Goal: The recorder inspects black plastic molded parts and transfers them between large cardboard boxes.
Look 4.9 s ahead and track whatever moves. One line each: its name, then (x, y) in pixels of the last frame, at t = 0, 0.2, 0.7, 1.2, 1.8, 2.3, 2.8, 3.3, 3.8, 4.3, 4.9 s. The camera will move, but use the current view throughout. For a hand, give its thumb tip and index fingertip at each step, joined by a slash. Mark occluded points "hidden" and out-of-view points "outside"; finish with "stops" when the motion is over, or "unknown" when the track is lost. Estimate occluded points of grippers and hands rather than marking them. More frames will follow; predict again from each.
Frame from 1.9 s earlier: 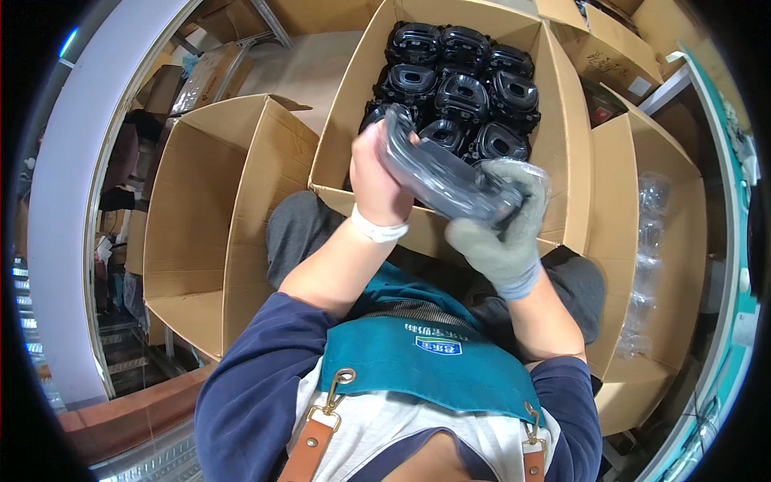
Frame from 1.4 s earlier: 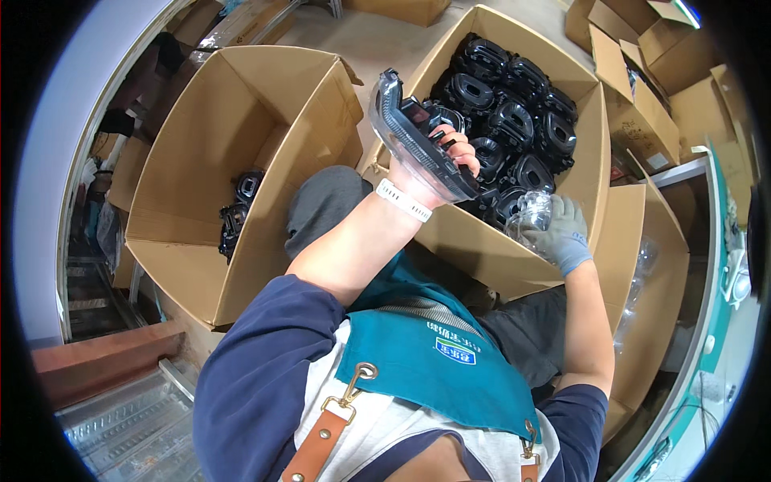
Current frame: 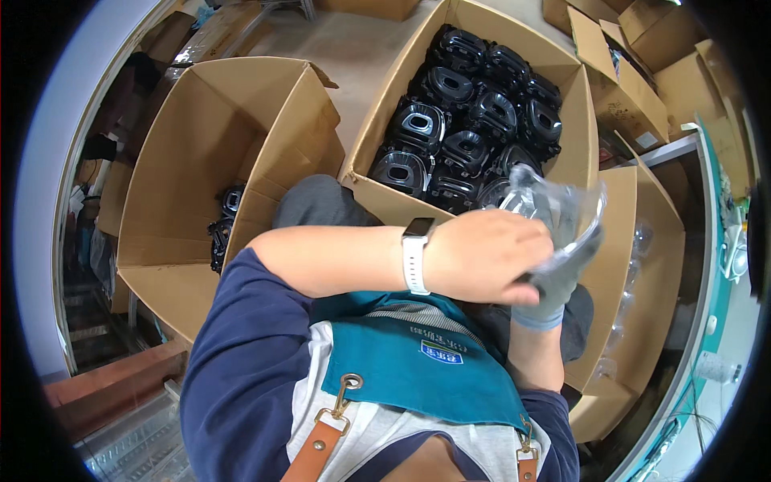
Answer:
clear plastic visor: (557, 223) (571, 228) (570, 247) (547, 198) (526, 207) (525, 182) (512, 178) (526, 159) (442, 129) (461, 158) (461, 189)
black plastic mask frame: (417, 125) (417, 125) (429, 122) (545, 183) (485, 180) (481, 163) (475, 163) (505, 153) (440, 115) (457, 134) (460, 158)
left hand: (530, 291)/(538, 258) (547, 147)/(547, 133) (426, 133)/(435, 129) (530, 204)/(545, 177) (495, 222)/(517, 156) (515, 199)/(506, 137) (507, 187)/(507, 135) (484, 163)/(492, 155) (396, 93)/(433, 89) (407, 98)/(444, 91) (408, 110)/(449, 133)
right hand: (584, 239)/(577, 197) (583, 237)/(580, 197) (607, 249)/(575, 210) (549, 201)/(560, 175) (526, 202)/(530, 171) (532, 182)/(542, 152) (541, 181)/(528, 147) (506, 178)/(563, 153) (495, 206)/(513, 164) (525, 195)/(512, 173) (528, 204)/(510, 192)

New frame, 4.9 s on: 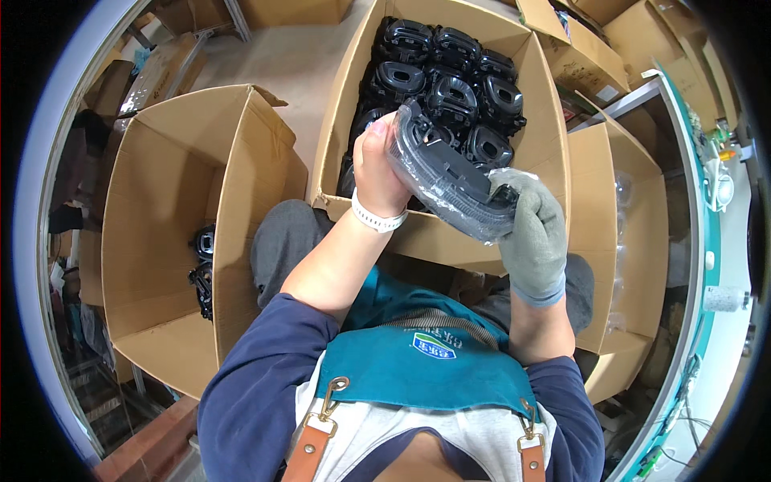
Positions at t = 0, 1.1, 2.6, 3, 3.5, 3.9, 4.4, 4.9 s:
clear plastic visor: (443, 190) (428, 192) (190, 112) hidden hidden hidden hidden hidden
black plastic mask frame: (452, 172) (434, 176) (185, 118) hidden hidden hidden hidden hidden
clear plastic visor: hidden (528, 207) (498, 186) (504, 189) (499, 176) (568, 195) (550, 198) (507, 171)
black plastic mask frame: (370, 179) (370, 179) (370, 179) (370, 179) (381, 183) (380, 180) (392, 188) (480, 168)
left hand: (371, 117)/(418, 133) (360, 126)/(402, 138) (193, 120)/(180, 131) (302, 113)/(292, 97) (379, 190)/(393, 191) (375, 174)/(394, 166) (392, 188)/(412, 177) (474, 121)/(501, 136)
right hand: (516, 192)/(494, 183) (426, 227)/(475, 180) (484, 203)/(517, 165) (498, 193)/(527, 162) (485, 191)/(515, 152) (602, 193)/(599, 158) (589, 198)/(573, 160) (490, 193)/(546, 144)

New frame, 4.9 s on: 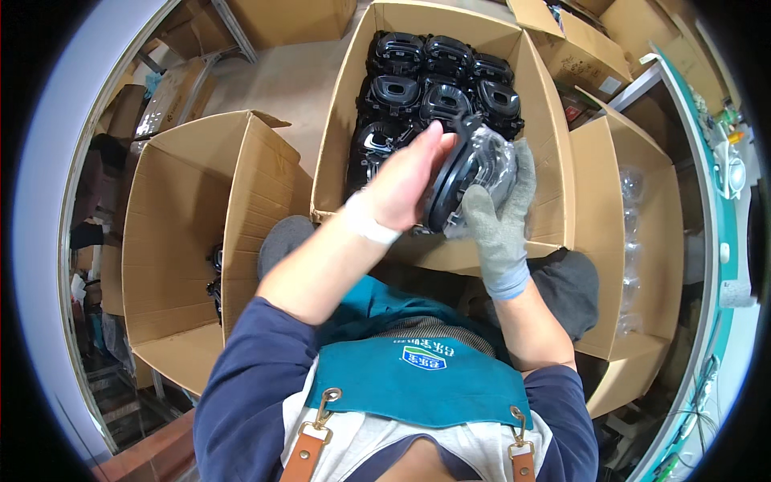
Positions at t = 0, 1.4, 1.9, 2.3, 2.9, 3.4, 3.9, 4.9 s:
clear plastic visor: (484, 175) (460, 185) (425, 168) (392, 176) (384, 181) (398, 195) (400, 203) (355, 176)
black plastic mask frame: (453, 175) (436, 187) (428, 177) (408, 170) (407, 176) (404, 177) (403, 185) (370, 163)
left hand: (447, 128)/(478, 140) (417, 156)/(460, 138) (361, 138)/(408, 126) (342, 133)/(395, 128) (381, 144)/(392, 170) (332, 142)/(374, 152) (329, 158)/(374, 163) (346, 134)/(359, 155)
right hand: (466, 199)/(525, 142) (472, 179)/(488, 141) (415, 216)/(470, 166) (433, 211)/(438, 203) (409, 236)/(433, 210) (455, 203)/(448, 179) (424, 217)/(453, 183) (485, 220)/(509, 176)

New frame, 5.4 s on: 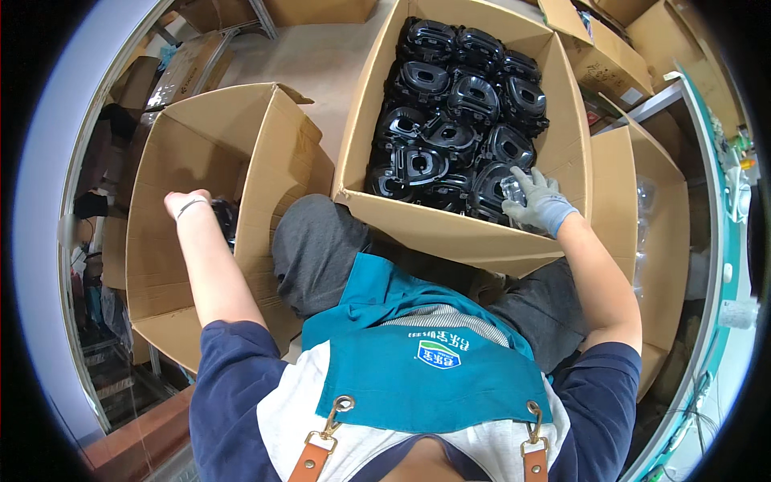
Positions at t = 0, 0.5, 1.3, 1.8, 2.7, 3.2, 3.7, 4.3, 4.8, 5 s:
clear plastic visor: (514, 193) (516, 194) (570, 155) (569, 172) (575, 208) (539, 180) (550, 186) (553, 187) (548, 152) (511, 142)
black plastic mask frame: (494, 190) (494, 190) (494, 190) (510, 201) (555, 174) (497, 175) (516, 184) (523, 182) (530, 154) (507, 139)
left hand: (174, 192)/(183, 186) (484, 163)/(474, 159) (510, 146)/(502, 130) (542, 205)/(551, 185) (570, 223)/(570, 165) (528, 162)/(529, 125) (562, 180)/(543, 137) (563, 173)/(555, 137) (472, 122)/(504, 120) (456, 100)/(489, 94)
right hand: (509, 208)/(519, 168) (509, 212)/(530, 175) (543, 165)/(593, 149) (553, 168)/(597, 160) (606, 182)/(578, 147) (533, 191)/(557, 132) (551, 204)/(572, 142) (578, 179)/(540, 152) (554, 190)/(603, 155) (562, 171)/(555, 152)

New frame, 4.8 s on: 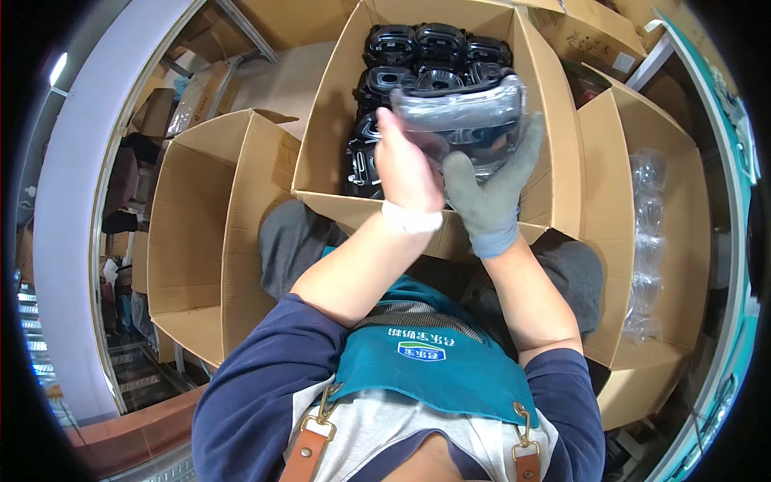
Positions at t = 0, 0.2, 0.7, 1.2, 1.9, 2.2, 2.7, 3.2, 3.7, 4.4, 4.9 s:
clear plastic visor: (460, 120) (423, 121) (423, 136) (417, 171) (392, 182) (392, 186) (391, 188) (396, 190) hidden hidden hidden
black plastic mask frame: (463, 130) (438, 121) (425, 128) (423, 151) (405, 168) (407, 172) (404, 175) (398, 173) (201, 197) hidden hidden
clear plastic visor: (466, 187) (466, 187) (466, 187) hidden hidden hidden hidden hidden (465, 193) (546, 129) (488, 158)
black plastic mask frame: hidden hidden hidden hidden hidden hidden hidden hidden (433, 180) (449, 184) (465, 119)
left hand: (376, 112)/(417, 102) (362, 96)/(395, 81) (343, 96)/(369, 87) (343, 110)/(372, 120) (347, 115)/(378, 138) (326, 123)/(363, 142) (333, 130)/(369, 149) (304, 154)/(351, 139) (207, 190)/(196, 197) (437, 180)/(430, 158) (429, 102)/(413, 85)
right hand: (462, 158)/(535, 109) (484, 138)/(480, 121) (508, 132)/(491, 116) (478, 165)/(464, 155) (444, 207)/(445, 207) (417, 233)/(445, 194) (421, 239)/(430, 224) (449, 197)/(467, 136) (461, 214)/(474, 168) (607, 119)/(536, 84) (528, 124)/(492, 98)

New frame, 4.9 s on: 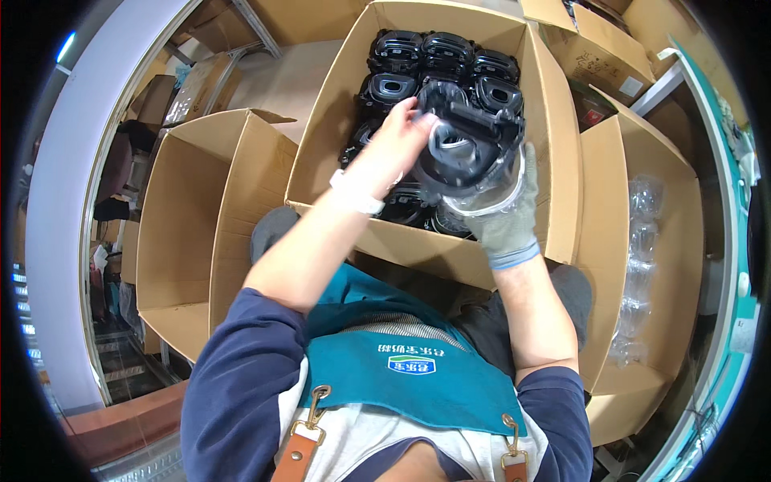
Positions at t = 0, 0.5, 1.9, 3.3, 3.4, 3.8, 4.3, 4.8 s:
clear plastic visor: (488, 183) (483, 174) (438, 140) (446, 183) (445, 190) (443, 192) (424, 191) (408, 180)
black plastic mask frame: (467, 139) (457, 175) (452, 147) (451, 173) (450, 172) (448, 176) (436, 178) (421, 173)
left hand: (432, 119)/(416, 98) (472, 156)/(467, 132) (377, 117)/(424, 112) (376, 138)/(416, 132) (381, 144)/(420, 135) (374, 150)/(414, 145) (364, 153)/(400, 150) (325, 135)/(388, 123)
right hand: (533, 152)/(498, 120) (488, 170)/(500, 135) (447, 188)/(516, 143) (482, 204)/(498, 157) (485, 209)/(488, 167) (498, 197)/(492, 174) (436, 221)/(468, 201) (417, 229)/(439, 183)

